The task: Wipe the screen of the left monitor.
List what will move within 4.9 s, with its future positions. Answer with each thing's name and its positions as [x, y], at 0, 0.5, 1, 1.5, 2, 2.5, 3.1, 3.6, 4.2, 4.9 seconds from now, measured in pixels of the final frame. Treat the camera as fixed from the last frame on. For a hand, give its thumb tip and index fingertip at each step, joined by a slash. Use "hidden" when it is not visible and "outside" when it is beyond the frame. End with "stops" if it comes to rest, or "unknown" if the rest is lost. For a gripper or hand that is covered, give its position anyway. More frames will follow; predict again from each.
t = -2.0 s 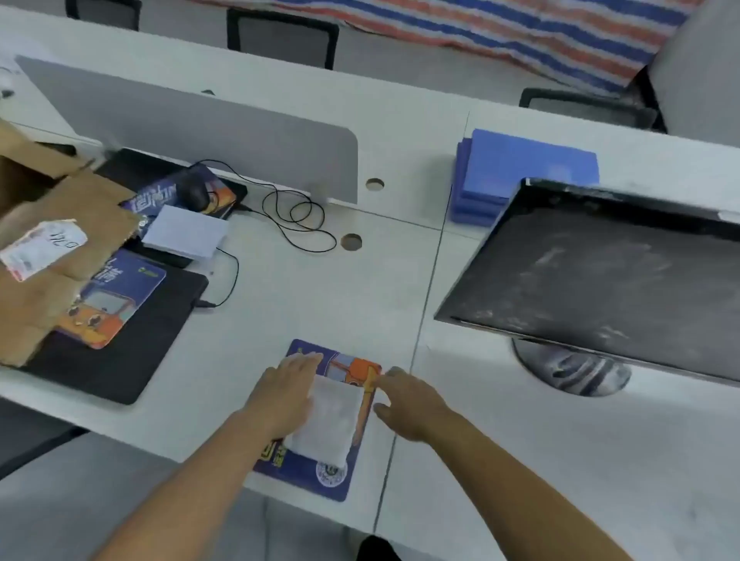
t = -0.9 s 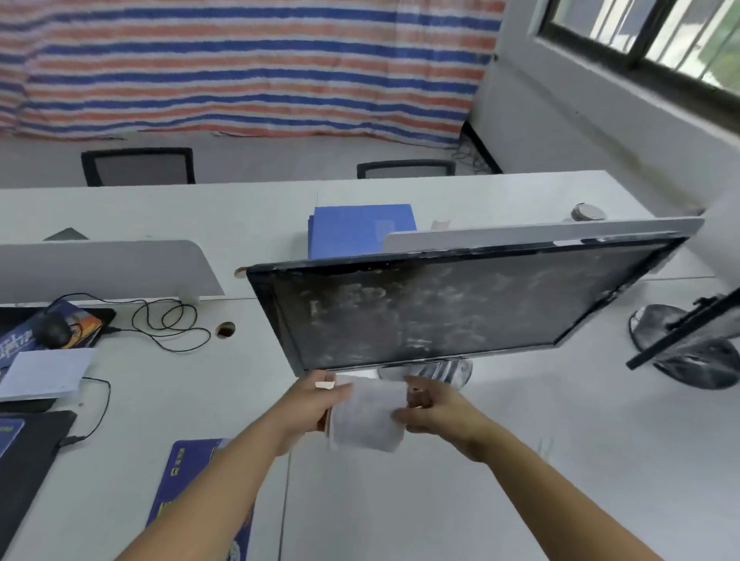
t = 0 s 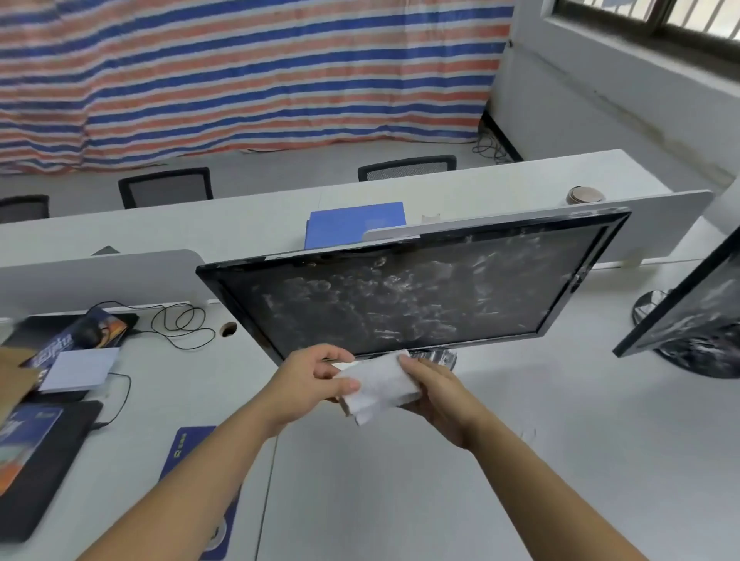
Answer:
white cloth: [378, 386] [367, 340] [364, 281] [342, 255] [277, 258] [466, 219] [490, 214] [461, 218] [490, 210] [513, 208]
black computer monitor: [416, 291] [416, 291] [426, 303] [421, 296] [423, 294] [416, 297] [414, 297] [410, 294] [405, 294] [401, 292]
left hand: [359, 387]/[355, 363] [211, 265]/[191, 246] [210, 257]/[224, 280] [211, 253]/[214, 281] [208, 261]/[217, 287] [208, 261]/[226, 286] [207, 253]/[216, 277] [202, 253]/[226, 273] [326, 232]/[315, 202] [367, 231]/[350, 214]
right hand: [398, 359]/[382, 368] [357, 339]/[371, 339] [382, 272]/[368, 294] [344, 251]/[338, 227] [289, 275]/[275, 244] [472, 240]/[468, 238] [495, 227]/[495, 224] [471, 234]/[457, 202] [497, 223]/[490, 219] [525, 223]/[516, 204]

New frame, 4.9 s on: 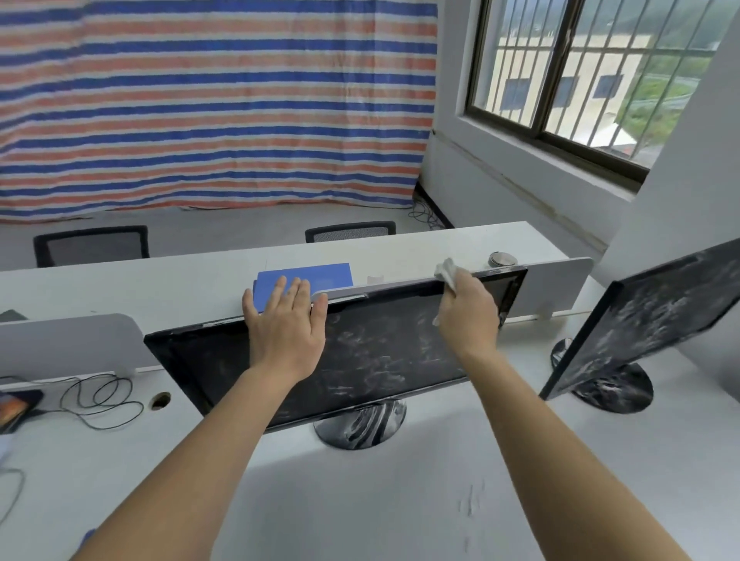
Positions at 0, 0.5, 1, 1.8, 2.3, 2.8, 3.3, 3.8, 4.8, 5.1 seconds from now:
white cloth: [445, 275] [459, 275] [225, 321] [183, 346] [168, 353] [190, 369] [216, 340] [190, 355] [260, 345] [336, 323]
black computer monitor: [350, 350] [344, 355] [305, 356] [297, 361] [311, 358] [313, 360] [317, 359] [318, 358] [311, 352] [315, 351]
left hand: [320, 297]/[303, 280] [213, 306]/[201, 292] [141, 320]/[166, 306] [144, 378]/[156, 349] [133, 391]/[167, 351] [125, 400]/[166, 353] [143, 395]/[168, 353] [139, 338]/[149, 381] [146, 317]/[176, 348] [150, 316]/[172, 358]
right hand: [455, 289]/[447, 272] [460, 278]/[460, 289] [235, 328]/[222, 328] [194, 341]/[172, 350] [180, 369]/[167, 325] [200, 381]/[195, 337] [219, 347]/[215, 340] [198, 354]/[193, 363] [260, 347]/[257, 347] [328, 326]/[321, 331]

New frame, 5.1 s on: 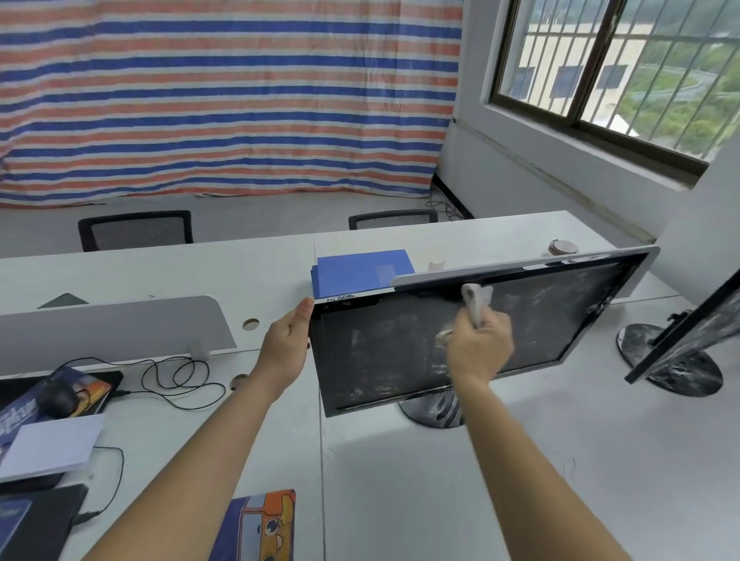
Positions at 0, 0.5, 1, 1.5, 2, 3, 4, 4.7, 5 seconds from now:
white cloth: [474, 303] [475, 315] [372, 340] [337, 367] [335, 349] [351, 337] [347, 370] [349, 321] [376, 421]
black computer monitor: [467, 330] [472, 329] [468, 324] [465, 315] [465, 313] [461, 299] [462, 306] [464, 313] [466, 316]
left hand: [309, 294]/[312, 336] [311, 298]/[310, 318] [314, 292]/[324, 300] [319, 270]/[326, 269] [314, 263]/[320, 264] [326, 248]/[328, 253] [321, 254]/[323, 256] [313, 263]/[323, 271] [311, 278]/[313, 272]
right hand: [467, 306]/[456, 312] [466, 311]/[471, 313] [370, 342]/[365, 339] [343, 372]/[338, 362] [347, 360]/[333, 338] [354, 348]/[357, 334] [350, 378]/[354, 365] [352, 335]/[356, 314] [384, 429]/[374, 416]

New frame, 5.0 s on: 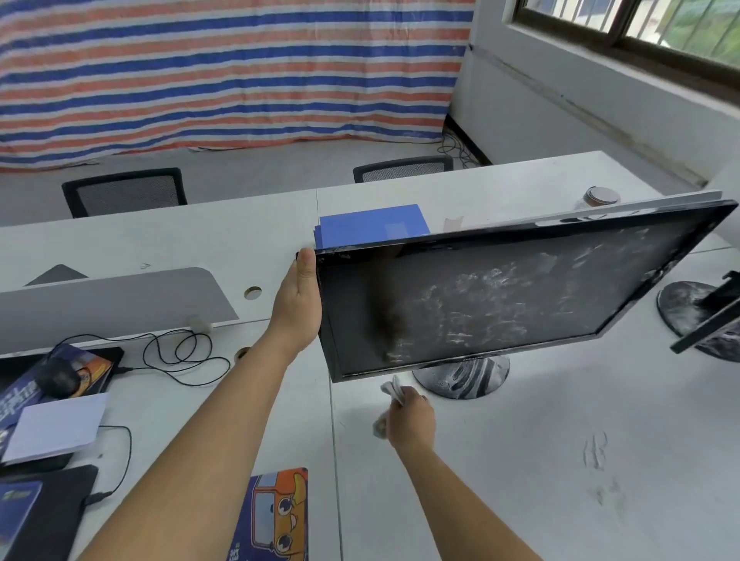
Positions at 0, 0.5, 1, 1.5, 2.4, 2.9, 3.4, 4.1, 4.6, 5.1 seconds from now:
white cloth: [390, 400] [381, 352] [387, 318] [458, 371] [355, 374] [517, 361] [433, 361] [450, 372] [452, 362] [545, 328]
black computer monitor: [497, 291] [501, 297] [503, 299] [504, 301] [503, 307] [515, 305] [522, 303] [526, 300] stops
left hand: [306, 251]/[310, 241] [300, 253]/[315, 248] [300, 261]/[312, 253] [312, 272]/[321, 284] [311, 276]/[313, 267] [313, 279]/[312, 266] [355, 237]/[345, 283] [344, 237]/[335, 283] [345, 233]/[343, 284] [344, 235]/[337, 283]
right hand: [398, 409]/[388, 395] [400, 375]/[385, 349] [389, 317]/[396, 304] [450, 383]/[450, 380] [361, 373]/[355, 373] [510, 369]/[504, 364] [444, 354]/[439, 364] [461, 375]/[456, 383] [461, 365]/[447, 359] [543, 328]/[528, 326]

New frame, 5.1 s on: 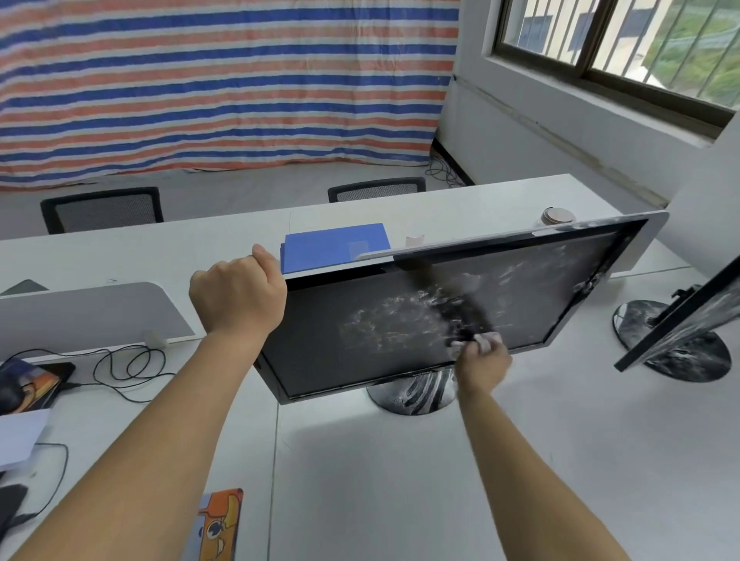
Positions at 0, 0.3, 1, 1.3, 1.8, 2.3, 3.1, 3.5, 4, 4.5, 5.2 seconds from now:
white cloth: [479, 344] [411, 371] [410, 357] [464, 320] [497, 304] [485, 282] [415, 331] [420, 278] [420, 290] [395, 311] [344, 319]
left hand: [250, 248]/[250, 296] [249, 248]/[250, 293] [254, 249]/[255, 297] [256, 246]/[258, 297] [260, 246]/[258, 295] [258, 245]/[257, 291] [262, 239]/[263, 285] [263, 239]/[264, 284] [265, 238]/[264, 282] [262, 241]/[262, 286] [266, 242]/[264, 289]
right hand: [475, 343]/[464, 342] [407, 366]/[410, 366] [422, 352]/[415, 348] [462, 321]/[456, 318] [503, 301]/[505, 295] [498, 272]/[495, 267] [419, 334]/[412, 322] [425, 286]/[424, 262] [427, 292]/[429, 273] [396, 318]/[397, 291] [353, 339]/[344, 307]

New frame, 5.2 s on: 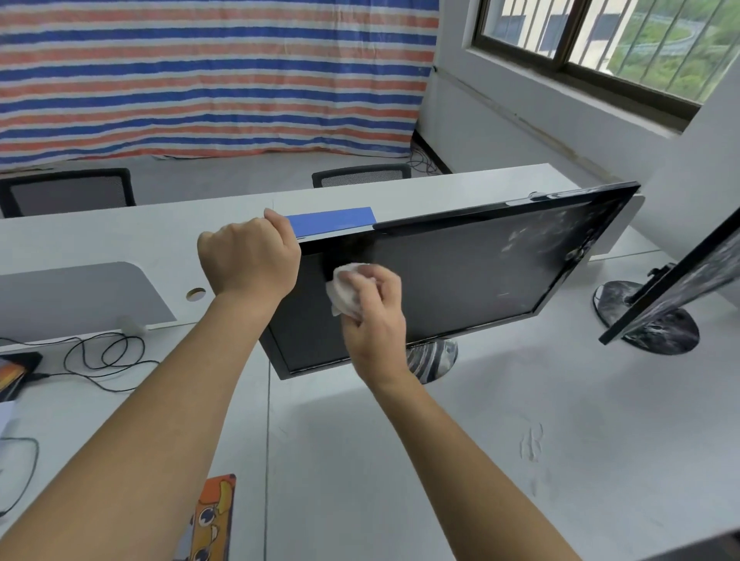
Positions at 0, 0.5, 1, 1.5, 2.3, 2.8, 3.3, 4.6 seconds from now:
white cloth: [346, 290] [489, 335] [410, 363] [432, 366] [355, 405] [301, 403] [358, 383] [429, 360]
black computer monitor: [431, 279] [425, 279] [420, 281] [411, 278] [427, 270] [412, 272] [420, 266] [421, 273]
left hand: [266, 206]/[263, 257] [270, 210]/[265, 258] [276, 253]/[239, 232] [251, 298]/[262, 322] [247, 300]/[262, 313] [253, 303]/[268, 308] [249, 287]/[264, 302] [245, 278]/[257, 281]
right hand: [355, 311]/[346, 277] [480, 340]/[480, 340] [411, 369]/[406, 366] [430, 353]/[428, 366] [356, 399]/[354, 410] [300, 395]/[296, 403] [358, 371]/[348, 385] [433, 344]/[425, 364]

